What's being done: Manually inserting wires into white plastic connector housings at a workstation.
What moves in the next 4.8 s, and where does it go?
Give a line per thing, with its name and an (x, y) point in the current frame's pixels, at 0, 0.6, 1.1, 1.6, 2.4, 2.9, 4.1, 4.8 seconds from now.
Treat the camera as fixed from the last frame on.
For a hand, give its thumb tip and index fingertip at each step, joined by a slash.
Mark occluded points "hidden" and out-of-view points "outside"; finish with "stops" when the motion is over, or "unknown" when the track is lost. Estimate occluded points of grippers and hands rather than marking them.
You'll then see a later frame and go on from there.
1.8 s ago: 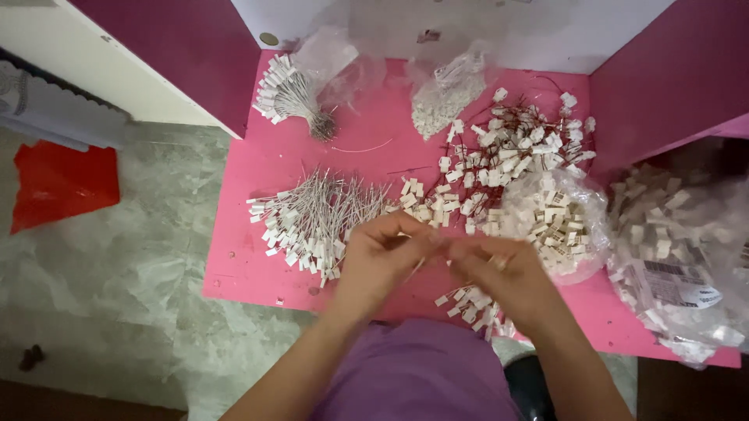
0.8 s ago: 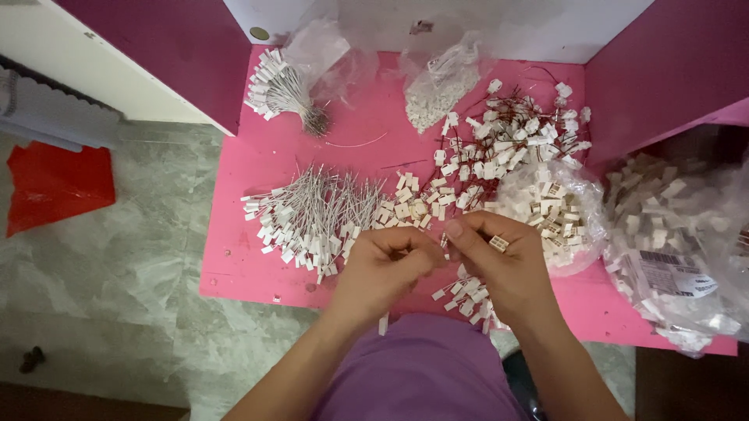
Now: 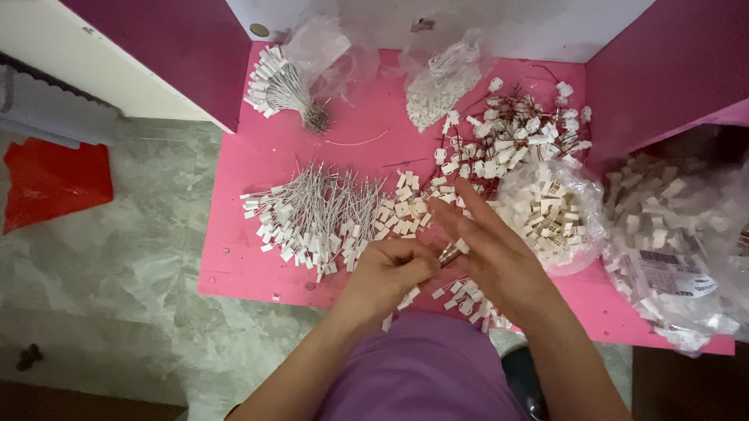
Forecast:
white two-wire lead with plug: (389, 318) (366, 329) (365, 327) (367, 329) (436, 300) (468, 286) (405, 283) (415, 289)
white plastic connector housing: (460, 247) (462, 250) (455, 252) (446, 252) (450, 248) (513, 258) (437, 261) (442, 249)
red wire with white plug: (410, 297) (405, 296) (401, 295) (410, 303) (425, 315) hidden (417, 300) (429, 304)
left hand: (429, 267)/(436, 273) (427, 275)/(432, 279) (426, 266)/(432, 269) (431, 264)/(427, 264) (433, 254)/(433, 248) (376, 244)/(374, 225) (383, 247)/(390, 238) (433, 236)/(439, 214)
right hand: (468, 222)/(459, 183) (473, 250)/(459, 240) (461, 255)/(444, 247) (446, 259)/(432, 245) (447, 254)/(439, 244) (521, 254)/(513, 250) (439, 248)/(435, 256) (449, 233)/(437, 239)

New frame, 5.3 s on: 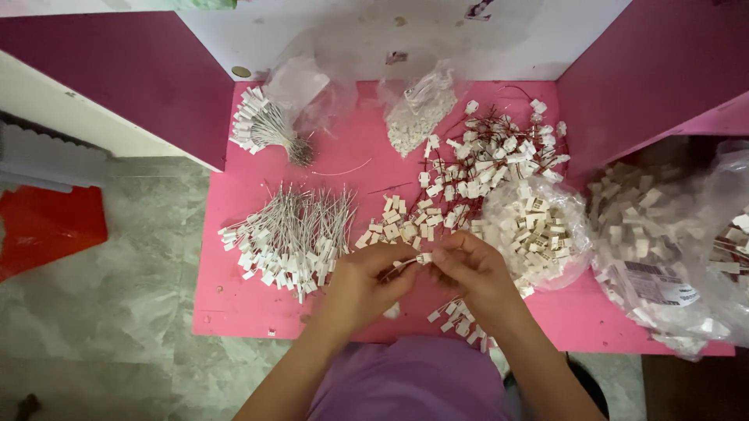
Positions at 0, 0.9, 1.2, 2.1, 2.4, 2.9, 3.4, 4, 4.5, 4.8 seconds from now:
white plastic connector housing: (425, 258) (427, 264) (439, 287) hidden hidden hidden hidden hidden hidden hidden
red wire with white plug: (392, 310) (394, 320) (404, 340) hidden hidden hidden hidden hidden hidden hidden
red wire with white plug: hidden hidden hidden hidden hidden (440, 193) (403, 220) (391, 242) (382, 261) (402, 247)
left hand: (412, 271)/(414, 252) (417, 274)/(419, 257) (433, 295)/(436, 277) (392, 285)/(390, 277) (380, 279)/(379, 272) (410, 212)/(402, 185) (382, 219)/(394, 217) (377, 233)/(387, 229) (366, 228)/(373, 228) (399, 256)/(400, 255)
right hand: (441, 252)/(433, 251) (438, 257)/(435, 261) (448, 275)/(446, 279) (441, 186)/(433, 147) (461, 159)/(452, 154) (453, 187)/(450, 186) (440, 202)/(420, 210) (400, 258)/(404, 254) (393, 280)/(395, 278) (417, 232)/(412, 232)

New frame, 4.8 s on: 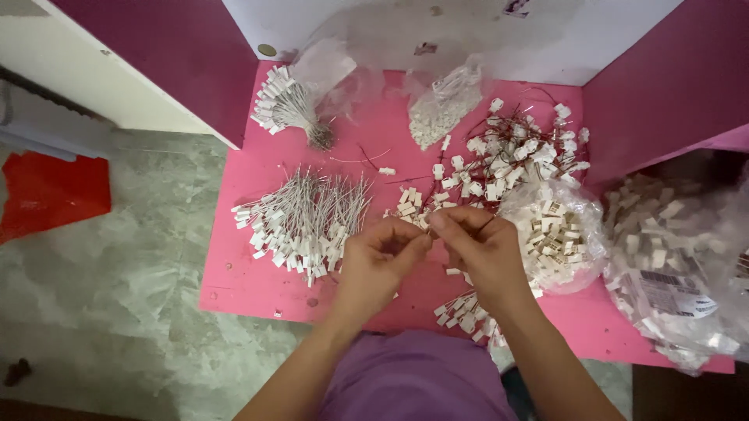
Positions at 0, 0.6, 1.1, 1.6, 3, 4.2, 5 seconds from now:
red wire with white plug: (427, 233) (385, 287) (353, 298) hidden (389, 263) (417, 248) hidden
white plastic connector housing: (398, 277) (398, 277) (398, 275) (411, 250) (449, 237) (428, 221) (428, 225)
left hand: (424, 242)/(425, 241) (411, 246)/(416, 244) (371, 259)/(375, 261) (392, 269)/(391, 271) (388, 233)/(394, 232) (419, 225)/(417, 218) (411, 238)/(415, 220)
right hand: (445, 220)/(438, 219) (434, 225)/(427, 234) (392, 284)/(396, 263) (422, 241)/(409, 238) (460, 237)/(450, 231) (428, 221)/(425, 231) (441, 222)/(438, 223)

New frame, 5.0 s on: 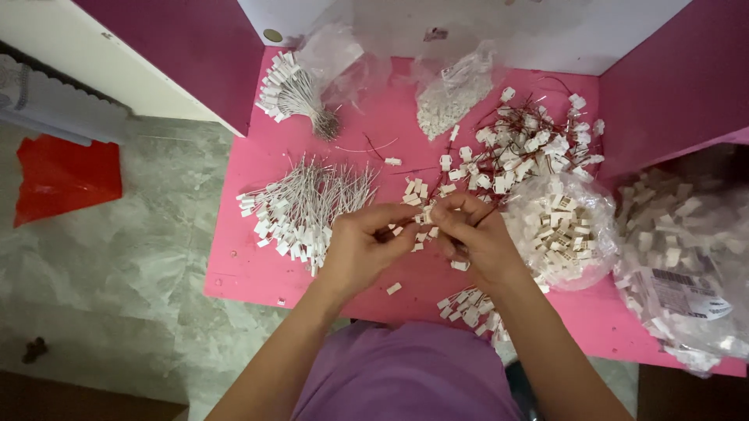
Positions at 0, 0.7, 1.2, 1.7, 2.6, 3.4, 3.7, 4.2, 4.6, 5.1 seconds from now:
red wire with white plug: hidden hidden (412, 276) (369, 302) (428, 330) (427, 280) (423, 276) (421, 279) (410, 304) hidden
white plastic connector housing: (427, 215) (424, 228) (438, 237) (403, 263) (438, 267) (459, 236) (458, 237) (452, 240) stops
white two-wire lead with plug: hidden hidden hidden (374, 235) (390, 199) (402, 278) (399, 269) (430, 232) (427, 239) (434, 244)
left hand: (410, 229)/(415, 211) (416, 235)/(420, 219) (367, 251)/(352, 248) (382, 256)/(380, 265) (401, 231)/(405, 234) (425, 242)/(436, 252) (426, 234)/(436, 240) (423, 240)/(433, 257) (417, 247)/(424, 262) (420, 252)/(421, 268)
right hand: (441, 213)/(439, 214) (435, 217)/(436, 223) (438, 220)/(434, 227) (397, 252)/(392, 257) (425, 242)/(416, 247) (451, 209)/(443, 215) (452, 211)/(446, 219) (446, 215)/(435, 218) (449, 208)/(436, 217) (454, 211)/(446, 228)

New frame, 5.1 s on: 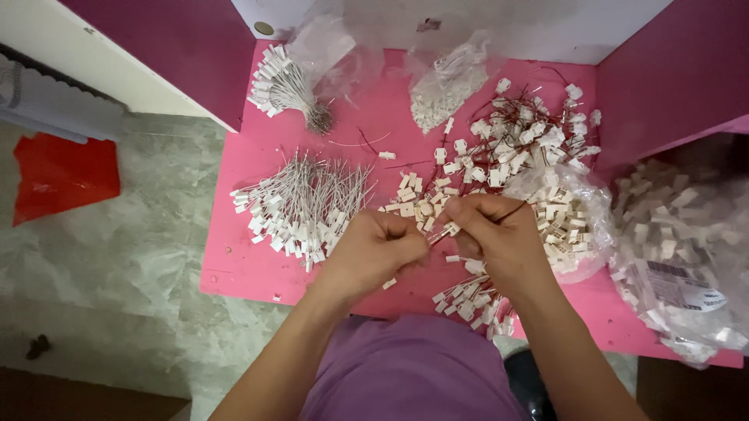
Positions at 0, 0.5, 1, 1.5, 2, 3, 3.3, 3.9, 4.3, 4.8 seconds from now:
white plastic connector housing: (452, 228) (452, 229) (437, 233) (429, 243) (428, 237) (439, 230) (439, 232) (440, 236) (435, 237) (438, 246)
white two-wire lead with plug: (434, 239) (437, 240) hidden hidden hidden (423, 233) hidden hidden hidden (416, 247)
left hand: (420, 246)/(422, 263) (426, 250)/(420, 267) (426, 237)/(430, 257) (415, 246)/(420, 266) (416, 247)/(420, 262) (418, 243)/(414, 229) (419, 247)/(418, 240) (424, 247)/(428, 233) (422, 245)/(423, 232) (408, 246)/(418, 237)
right hand: (455, 204)/(447, 222) (454, 204)/(446, 223) (439, 213)/(433, 219) (435, 220)/(428, 231) (428, 220)/(425, 228) (451, 215)/(435, 225) (455, 213)/(439, 229) (451, 219)/(440, 236) (445, 220)/(434, 240) (445, 230)/(437, 250)

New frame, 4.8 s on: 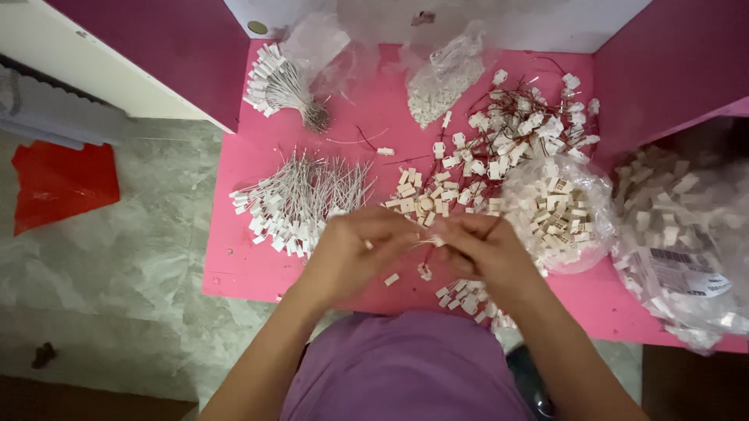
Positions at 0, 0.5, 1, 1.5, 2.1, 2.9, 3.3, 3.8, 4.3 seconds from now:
red wire with white plug: (425, 271) (426, 267) (427, 264) (428, 261) (420, 252) (414, 287) hidden hidden hidden
white plastic connector housing: (438, 241) (506, 234) (489, 238) (467, 238) (458, 230) (452, 231) (500, 278) hidden hidden
white two-wire lead with plug: (415, 242) (470, 247) (461, 245) (441, 245) hidden hidden hidden hidden hidden
left hand: (408, 241)/(417, 232) (417, 231)/(417, 226) (428, 224)/(428, 216) (455, 218)/(458, 210) (446, 222)/(453, 208) (446, 240)/(451, 222) (455, 281)/(461, 260) (482, 271)/(485, 260) (452, 249)/(458, 245)
right hand: (444, 224)/(437, 245) (512, 220)/(507, 233) (492, 226)/(487, 235) (476, 220)/(468, 231) (464, 217)/(456, 226) (462, 221)/(463, 227) (506, 268)/(502, 267) (574, 216)/(513, 222) (520, 204)/(449, 208)

